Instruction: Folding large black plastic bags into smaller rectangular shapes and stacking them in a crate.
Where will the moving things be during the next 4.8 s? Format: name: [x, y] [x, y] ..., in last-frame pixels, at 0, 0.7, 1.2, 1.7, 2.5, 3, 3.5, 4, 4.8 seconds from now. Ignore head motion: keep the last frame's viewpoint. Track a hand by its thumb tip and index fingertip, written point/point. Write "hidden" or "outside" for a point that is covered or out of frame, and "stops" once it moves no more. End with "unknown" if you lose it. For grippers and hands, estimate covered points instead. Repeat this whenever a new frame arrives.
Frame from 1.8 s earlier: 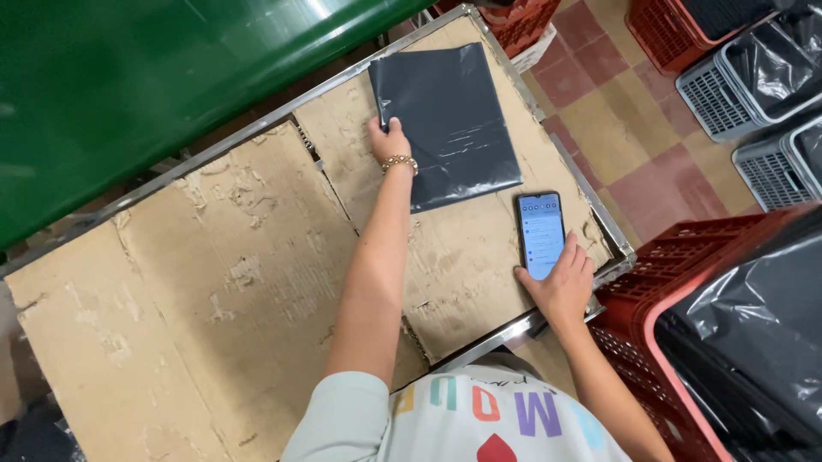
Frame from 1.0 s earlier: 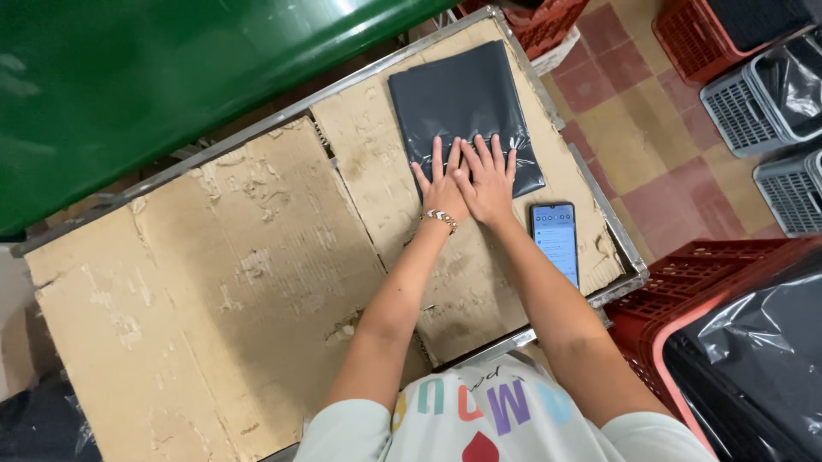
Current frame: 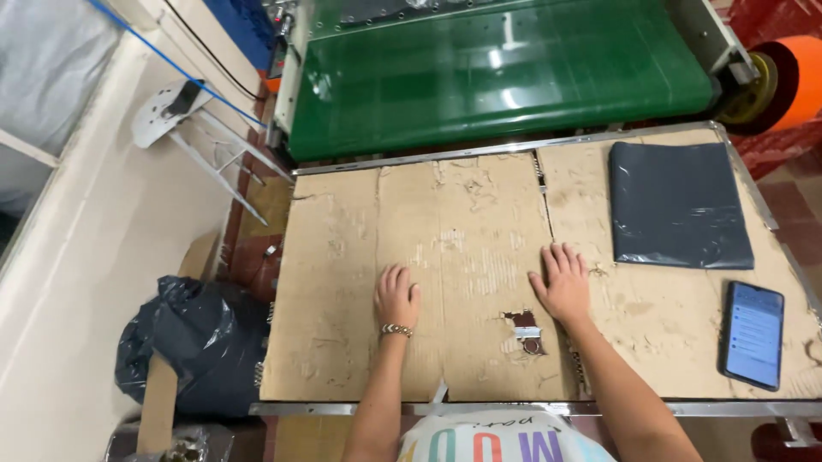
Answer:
black plastic bag: hidden hidden hidden hidden [457, 19] [457, 19] [420, 123] [385, 310] [427, 226]
left hand: [417, 287]/[408, 269] [415, 290]/[408, 270] [415, 287]/[410, 272] [415, 287]/[410, 272] [424, 179]/[434, 182] [397, 164]/[421, 161] [393, 222]/[388, 216] [237, 364]/[225, 369] [333, 323]/[328, 337]
right hand: [527, 274]/[542, 248] [772, 365]/[775, 344] [794, 356]/[784, 335] [804, 368]/[807, 347] [528, 305]/[539, 283] [526, 299]/[536, 276] [545, 264]/[568, 239] [579, 378]/[584, 370] [577, 275]/[575, 276]

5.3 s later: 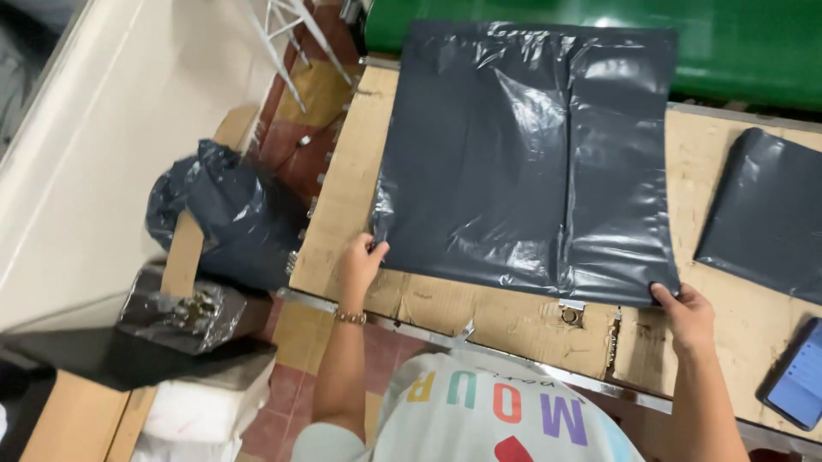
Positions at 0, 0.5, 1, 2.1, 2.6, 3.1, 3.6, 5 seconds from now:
black plastic bag: [527, 164] [526, 168] [519, 194] [539, 172] [532, 158] [536, 198] [512, 222] [486, 240]
left hand: [385, 243]/[373, 246] [372, 253]/[369, 256] [384, 280]/[385, 269] [503, 166]/[503, 134] [518, 163]/[521, 135] [456, 148]/[445, 137] [363, 145]/[366, 125] [369, 216]/[374, 219]
right hand: [656, 285]/[658, 286] [661, 293]/[668, 297] [620, 327]/[637, 310] [557, 171]/[571, 143] [629, 97]/[651, 104] [663, 153]/[661, 144] [660, 215]/[639, 191] [653, 251]/[649, 255]

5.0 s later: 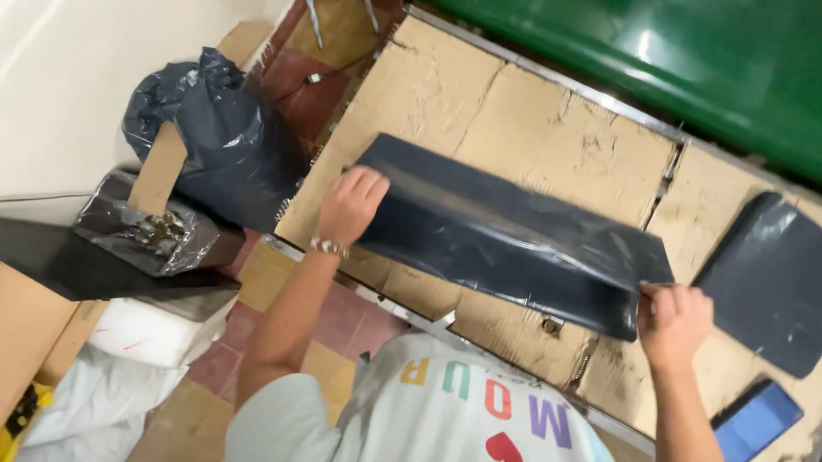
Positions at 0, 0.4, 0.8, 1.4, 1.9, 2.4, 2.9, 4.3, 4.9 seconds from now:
black plastic bag: [501, 237] [502, 237] [502, 242] [501, 244] [503, 246] [502, 269] [549, 272] [762, 264] [787, 263]
left hand: [379, 180]/[384, 185] [363, 227]/[365, 245] [438, 265]/[426, 243] [474, 230]/[476, 193] [399, 237]/[389, 195] [448, 310]/[445, 300] [486, 237]/[479, 240] [739, 233]/[717, 225] [775, 336]/[796, 285]
right hand: [653, 284]/[648, 287] [604, 328]/[605, 330] [522, 294]/[541, 268] [514, 248]/[546, 220] [567, 252]/[610, 233] [437, 318]/[434, 296] [520, 326]/[523, 326] [809, 297]/[807, 308] [806, 264]/outside

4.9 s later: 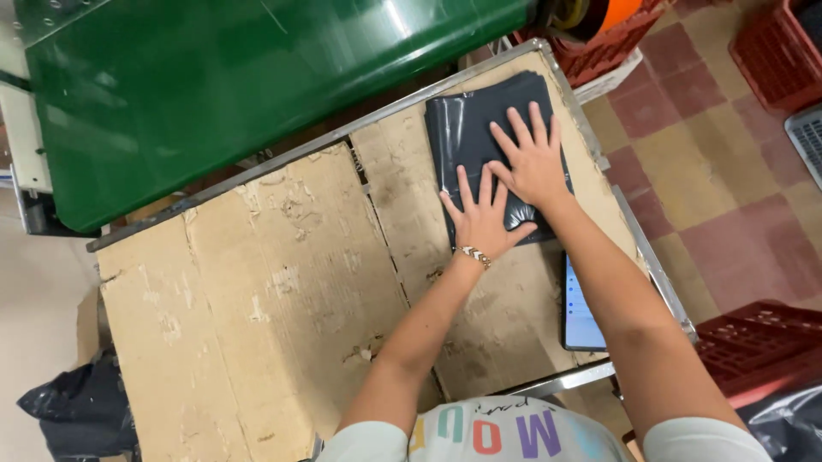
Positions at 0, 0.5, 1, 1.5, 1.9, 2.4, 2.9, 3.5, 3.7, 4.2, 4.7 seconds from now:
black plastic bag: [495, 157] [499, 167] stops
left hand: [534, 225]/[506, 175] [513, 248]/[492, 194] [281, 357]/[265, 347] [253, 381]/[253, 381] [251, 382]/[251, 384] [251, 379]/[251, 381] [249, 380]/[251, 382] [252, 378]/[252, 380] [251, 379]/[252, 380] [258, 342]/[260, 335] [249, 209]/[257, 213]
right hand: [491, 158]/[494, 124] [488, 153]/[488, 128] [344, 303]/[347, 267] [346, 305]/[351, 276] [345, 303]/[351, 272] [343, 303]/[350, 272] [343, 303]/[349, 272] [343, 303]/[349, 273] [343, 302]/[350, 273] [347, 302]/[351, 275] [353, 303]/[354, 277]

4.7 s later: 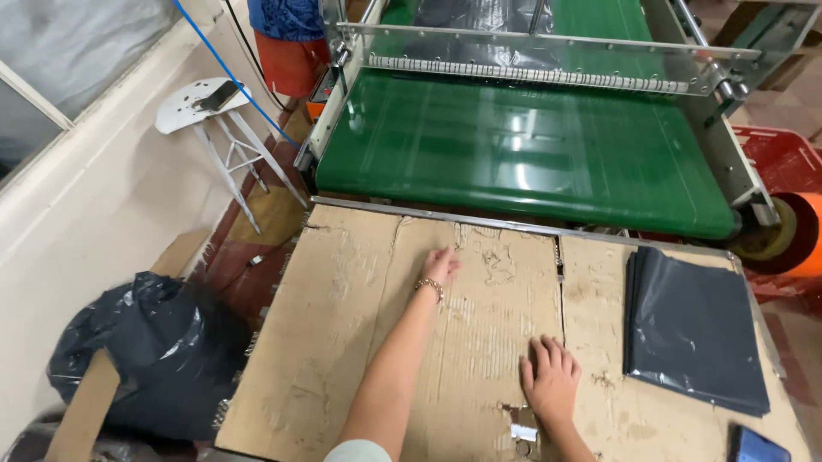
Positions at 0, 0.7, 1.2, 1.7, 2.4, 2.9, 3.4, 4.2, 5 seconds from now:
black plastic bag: [482, 32] [482, 32] [469, 169] [423, 369] [425, 294] [430, 311] [434, 340] [441, 327] [444, 326]
left hand: [451, 243]/[448, 250] [432, 203]/[444, 207] [423, 271]/[416, 262] unknown
right hand: [523, 359]/[533, 338] [520, 358]/[530, 338] [538, 341]/[556, 326] outside [565, 377]/[569, 385] [574, 423]/[583, 425] outside [523, 250]/[545, 222] [528, 240]/[540, 235]

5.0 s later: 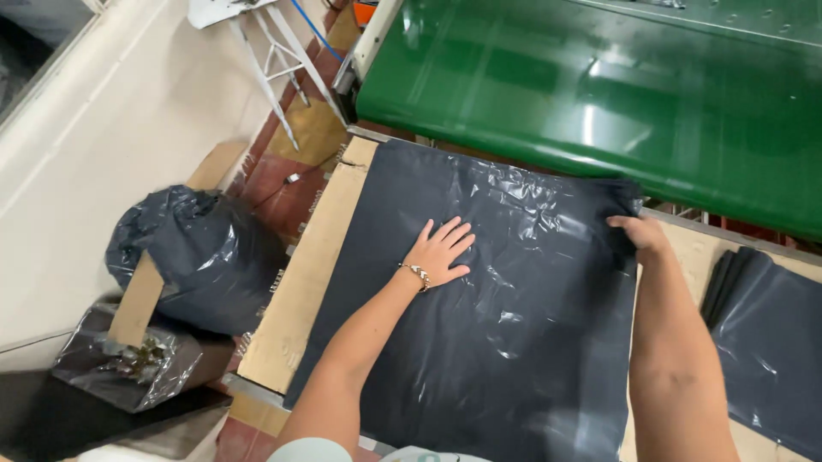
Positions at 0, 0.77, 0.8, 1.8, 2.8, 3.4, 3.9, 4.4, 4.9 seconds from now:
black plastic bag: [482, 308] [466, 357] [466, 357] [469, 350] [469, 339] [476, 343] [475, 339] [475, 391] [532, 373]
left hand: [467, 271]/[475, 236] [381, 272]/[368, 271] [375, 270]/[364, 268] [372, 224]/[371, 214] [458, 374]/[461, 340] [481, 338]/[483, 297] [373, 363]/[372, 322] [432, 429]/[426, 425] [459, 342]/[449, 341]
right hand: [599, 222]/[615, 216] [598, 340]/[594, 326] [599, 341]/[593, 327] [594, 280]/[594, 272] [449, 368]/[460, 331] [465, 323]/[492, 289] [508, 361]/[538, 332] [437, 450]/[422, 420] [509, 433]/[511, 433]

